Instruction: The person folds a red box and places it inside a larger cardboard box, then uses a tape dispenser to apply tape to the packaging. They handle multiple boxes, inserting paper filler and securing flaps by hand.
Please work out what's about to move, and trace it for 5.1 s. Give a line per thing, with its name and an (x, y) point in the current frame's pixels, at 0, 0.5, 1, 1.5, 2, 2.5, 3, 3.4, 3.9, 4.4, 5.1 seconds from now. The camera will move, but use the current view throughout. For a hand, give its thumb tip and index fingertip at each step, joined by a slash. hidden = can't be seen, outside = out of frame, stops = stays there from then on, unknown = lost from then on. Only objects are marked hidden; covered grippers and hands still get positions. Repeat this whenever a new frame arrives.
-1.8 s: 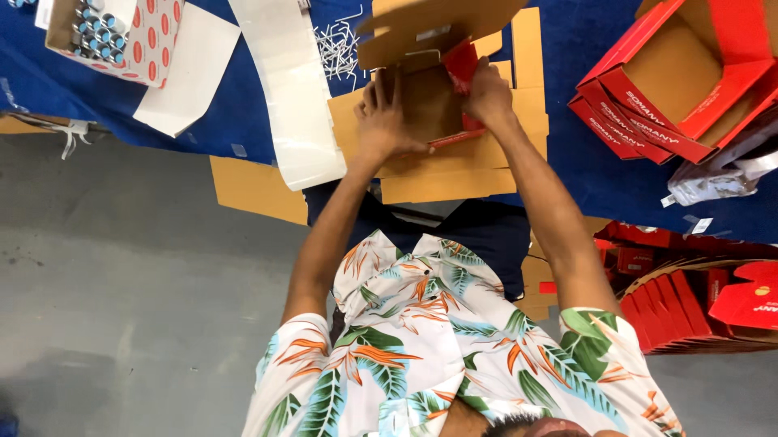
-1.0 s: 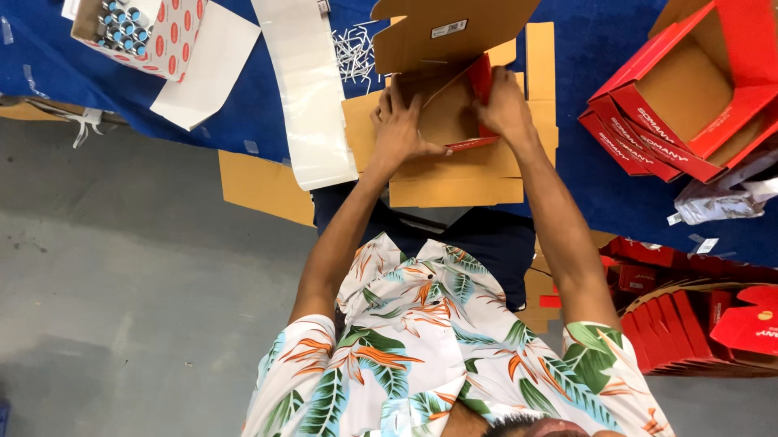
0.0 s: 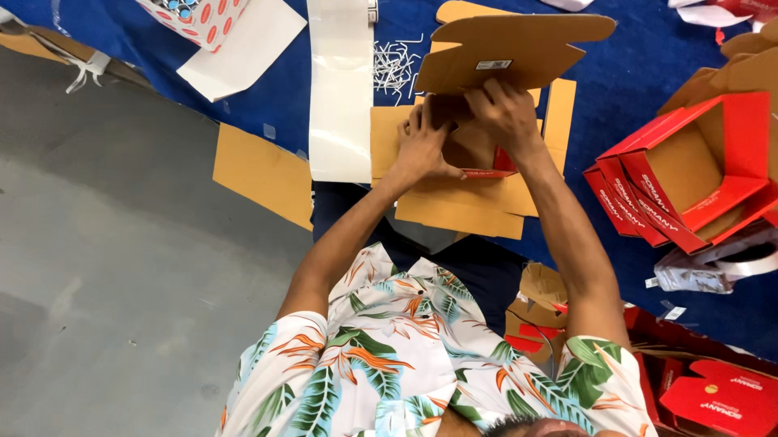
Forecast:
left hand: (460, 179)/(453, 124) (459, 181)/(453, 128) (459, 178)/(451, 127) (459, 178)/(451, 130) (459, 178)/(450, 131) (461, 177)/(454, 131) (461, 176)/(453, 131) (460, 175)/(453, 136) (462, 175)/(452, 109) (463, 178)/(450, 100) (452, 117)/(437, 109)
right hand: (474, 94)/(474, 93) (485, 74)/(505, 79) (474, 82)/(575, 58) (483, 67)/(576, 56) (473, 87)/(565, 60) (476, 81)/(564, 53) (473, 83)/(569, 49) (472, 101)/(562, 51) (511, 152)/(531, 124) (507, 135)/(519, 123) (508, 134)/(517, 112)

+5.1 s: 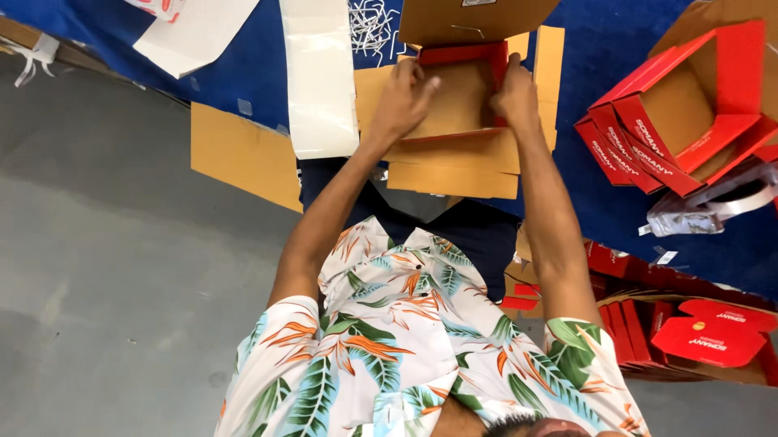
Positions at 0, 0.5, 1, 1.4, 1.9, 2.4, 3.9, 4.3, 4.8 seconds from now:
red cardboard box with brown lid: (459, 75) (460, 71) (460, 69) (464, 69) (462, 64) (460, 61) (746, 150) (731, 140) (714, 139)
left hand: (436, 81)/(419, 73) (411, 79)/(411, 76) (407, 87)/(408, 77) (392, 85)/(381, 54) (417, 57)/(418, 72) (439, 88)/(412, 57) (701, 137)/(712, 100) (672, 152)/(700, 107) (673, 166)/(698, 112)
right hand: (497, 92)/(505, 67) (437, 135)/(450, 110) (418, 122)/(418, 70) (417, 118)/(419, 69) (426, 79)/(428, 67) (445, 70)/(437, 48) (765, 198)/(759, 209) (758, 187)/(753, 196) (768, 166)/(771, 169)

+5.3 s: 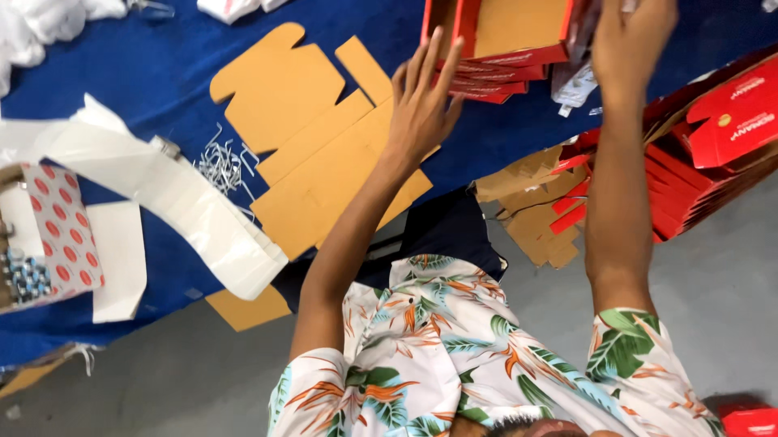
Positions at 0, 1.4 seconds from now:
long white label backing strip: (160, 185) (184, 182)
left hand: (457, 101)/(450, 47) (129, 277)/(135, 265)
right hand: outside (167, 247)/(161, 217)

